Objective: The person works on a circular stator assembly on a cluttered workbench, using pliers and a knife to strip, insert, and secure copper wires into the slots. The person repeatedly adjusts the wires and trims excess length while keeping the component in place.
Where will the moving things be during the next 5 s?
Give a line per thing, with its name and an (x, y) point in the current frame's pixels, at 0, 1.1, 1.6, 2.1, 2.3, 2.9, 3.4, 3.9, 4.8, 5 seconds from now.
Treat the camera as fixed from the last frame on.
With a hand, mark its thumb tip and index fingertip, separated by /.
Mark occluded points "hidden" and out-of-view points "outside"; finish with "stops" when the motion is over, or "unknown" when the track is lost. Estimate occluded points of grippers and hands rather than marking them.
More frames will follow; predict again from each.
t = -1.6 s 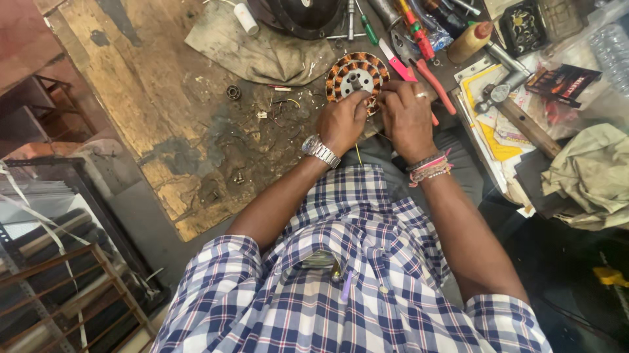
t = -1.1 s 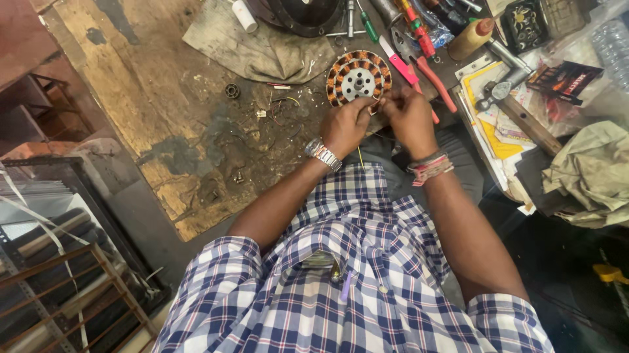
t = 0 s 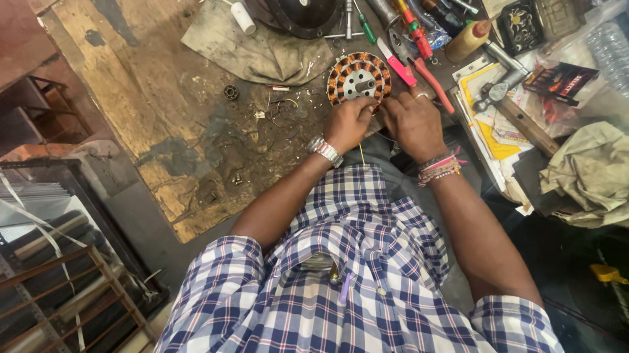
right hand: (389, 116)/(388, 104) (392, 113)/(395, 100) (387, 101)/(384, 114) (389, 113)/(388, 102) (385, 109)/(388, 109) (383, 113)/(383, 100) (389, 102)/(387, 116) (382, 111)/(389, 105) (385, 113)/(383, 98) (380, 108)/(386, 106)

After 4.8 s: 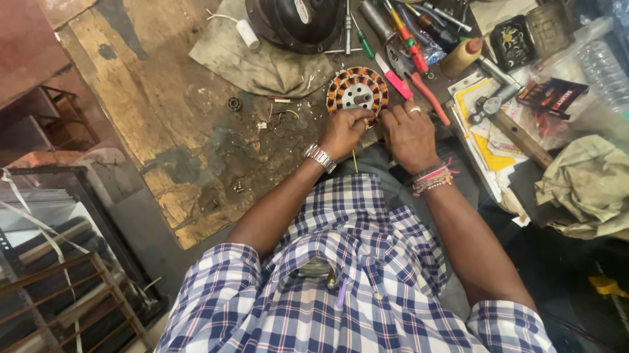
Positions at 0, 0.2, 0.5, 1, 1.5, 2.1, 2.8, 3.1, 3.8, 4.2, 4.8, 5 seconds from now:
thin yellow wire sleeve: (355, 162) (355, 162) (368, 151) (371, 155) (358, 134) (369, 122) (362, 123) (359, 123) hidden hidden hidden hidden
left hand: (364, 120)/(374, 114) (365, 122)/(373, 115) (369, 118)/(370, 107) (362, 146)/(364, 135) (347, 114)/(345, 120) (356, 126)/(360, 116) (345, 124)/(354, 113) (345, 124)/(352, 113) (372, 132)/(379, 121) (369, 135)/(378, 118) (363, 135)/(371, 123) (364, 135)/(372, 121)
right hand: (385, 126)/(383, 111) (381, 121)/(386, 119) (386, 116)/(383, 128) (377, 146)/(375, 142) (369, 140)/(373, 132) (376, 133)/(384, 136) (372, 131)/(380, 122) (367, 128)/(372, 119) (389, 128)/(389, 120) (388, 127)/(390, 124) (391, 128)/(397, 127) (388, 137)/(385, 122)

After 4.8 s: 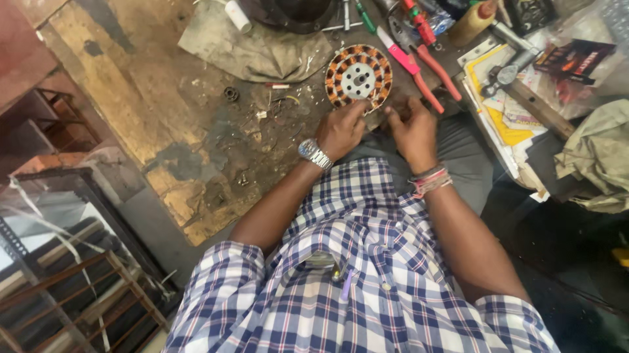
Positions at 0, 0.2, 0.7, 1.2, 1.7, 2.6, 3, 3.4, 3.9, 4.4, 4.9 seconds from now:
right hand: (388, 108)/(395, 107) (386, 118)/(382, 102) (386, 115)/(397, 107) (384, 106)/(378, 121) (383, 108)/(382, 118) (379, 117)/(383, 111) (384, 123)/(384, 108) (377, 109)/(376, 126) (380, 116)/(380, 107) (385, 107)/(392, 114) (379, 111)/(380, 104)

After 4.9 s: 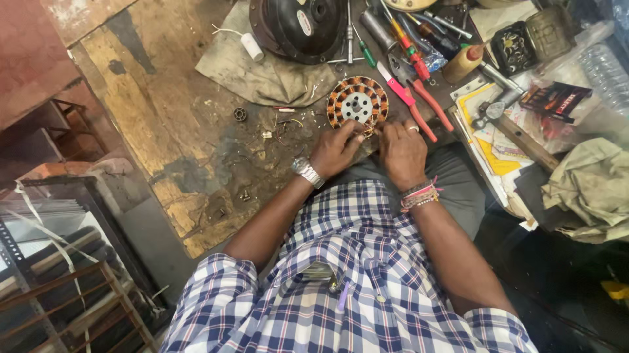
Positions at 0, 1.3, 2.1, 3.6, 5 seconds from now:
left hand: (363, 135)/(364, 125) (357, 142)/(358, 134) (362, 149)/(359, 138) (360, 143)/(362, 138) (363, 141)/(362, 136)
right hand: (379, 134)/(380, 128) (377, 145)/(380, 142) (378, 148)/(379, 142) (373, 145)/(375, 147) (370, 150)/(377, 150)

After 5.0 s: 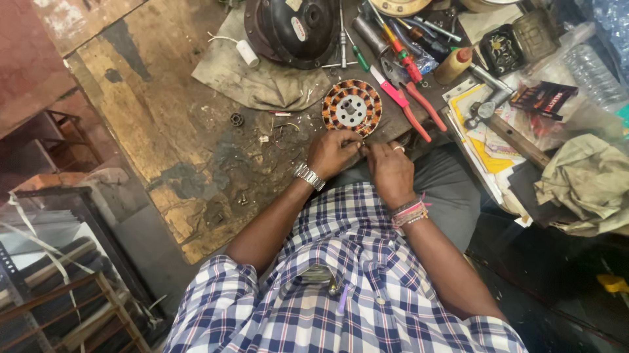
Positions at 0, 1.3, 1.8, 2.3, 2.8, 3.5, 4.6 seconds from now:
right hand: (365, 153)/(373, 152) (374, 140)/(368, 150) (374, 151)/(377, 144) (374, 144)/(370, 151) (373, 153)/(377, 149) (375, 143)/(368, 150) (382, 154)/(374, 142)

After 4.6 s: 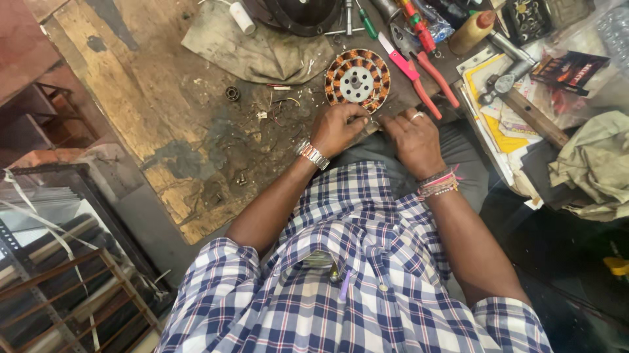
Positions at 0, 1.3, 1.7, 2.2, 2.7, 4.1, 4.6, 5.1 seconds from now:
thin yellow wire sleeve: (370, 118) (372, 116) (371, 114) (370, 114) (370, 115) (372, 115) (373, 110) (374, 105)
right hand: (389, 132)/(381, 119) (382, 124)/(382, 130) (380, 117)/(375, 133) (379, 119)/(375, 130) (381, 120)/(389, 128) (379, 123)/(382, 119) (381, 121)/(380, 108) (382, 112)/(384, 98)

